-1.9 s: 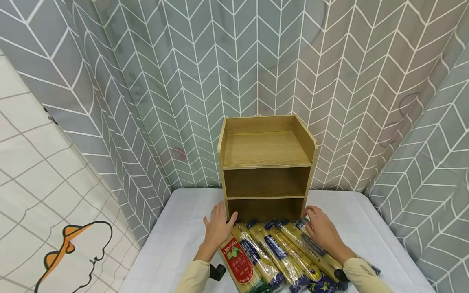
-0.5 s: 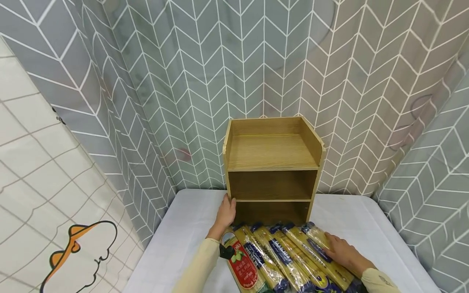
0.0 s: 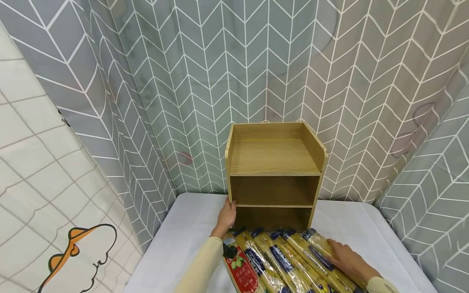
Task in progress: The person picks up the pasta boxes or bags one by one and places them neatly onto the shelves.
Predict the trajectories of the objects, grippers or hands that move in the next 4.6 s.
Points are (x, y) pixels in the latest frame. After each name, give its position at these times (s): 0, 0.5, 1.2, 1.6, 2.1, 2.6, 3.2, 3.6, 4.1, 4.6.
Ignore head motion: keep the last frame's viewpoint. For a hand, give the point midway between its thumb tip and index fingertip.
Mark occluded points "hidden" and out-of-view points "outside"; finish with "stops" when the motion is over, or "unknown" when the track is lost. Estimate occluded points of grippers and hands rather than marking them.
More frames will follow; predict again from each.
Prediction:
spaghetti bag with blue ends: (341, 258) (342, 258) (343, 259) (345, 257) (348, 253) (352, 251) (349, 251) (337, 244) (327, 230) (314, 220)

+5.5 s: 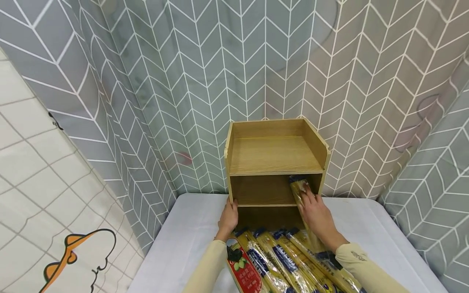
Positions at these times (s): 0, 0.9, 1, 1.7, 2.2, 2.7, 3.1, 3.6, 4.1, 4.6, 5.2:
spaghetti bag with blue ends: (309, 213) (306, 211) (305, 210) (303, 203) (302, 202) (303, 202) (303, 201) (304, 199) (303, 195) (302, 187) (301, 183)
right hand: (301, 200) (299, 199) (298, 198) (296, 192) (296, 191) (296, 197) (295, 205) (290, 223) (289, 218) (288, 211) (285, 202)

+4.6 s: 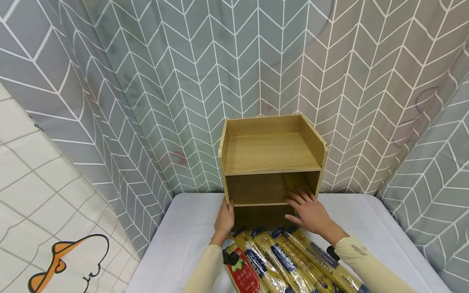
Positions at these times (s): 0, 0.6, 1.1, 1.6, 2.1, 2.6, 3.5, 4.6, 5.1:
spaghetti bag with blue label: (322, 259) (322, 259) (322, 259) (322, 259) (322, 259) (322, 259) (321, 257) (331, 253) (331, 253)
right hand: (286, 210) (283, 202) (282, 201) (282, 200) (283, 201) (285, 231) (312, 253) (320, 252) (324, 254)

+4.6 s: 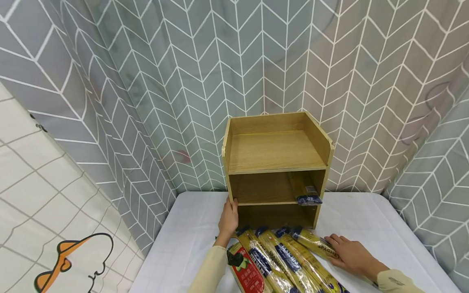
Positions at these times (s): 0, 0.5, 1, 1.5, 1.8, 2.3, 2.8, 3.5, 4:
spaghetti bag with blue label: (337, 254) (336, 254) (335, 247) (320, 245) (312, 242) (303, 234) (297, 226) (294, 204) (294, 204)
right hand: (325, 252) (329, 255) (330, 249) (312, 248) (304, 248) (298, 242) (291, 231) (289, 206) (288, 206)

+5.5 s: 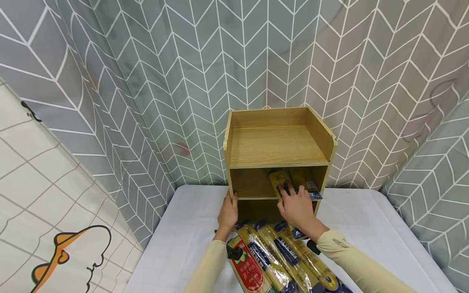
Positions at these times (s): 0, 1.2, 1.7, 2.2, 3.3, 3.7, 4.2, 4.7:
spaghetti bag with blue label: (289, 199) (287, 197) (288, 197) (289, 194) (286, 182) stops
right hand: (279, 195) (275, 210) (281, 214) (282, 211) (280, 196) (280, 191) (283, 187) (288, 212)

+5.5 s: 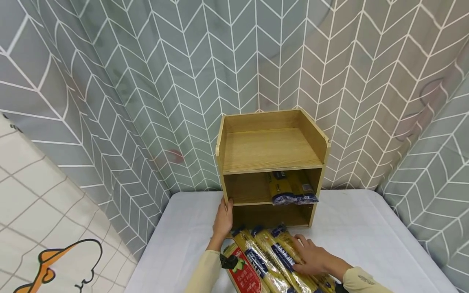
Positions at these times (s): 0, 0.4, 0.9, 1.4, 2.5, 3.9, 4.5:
yellow and blue spaghetti bag: (306, 260) (308, 261) (309, 261) (314, 259) (320, 254) (307, 239) (292, 230)
right hand: (289, 255) (288, 253) (290, 253) (295, 250) (318, 258) (308, 242) (292, 235)

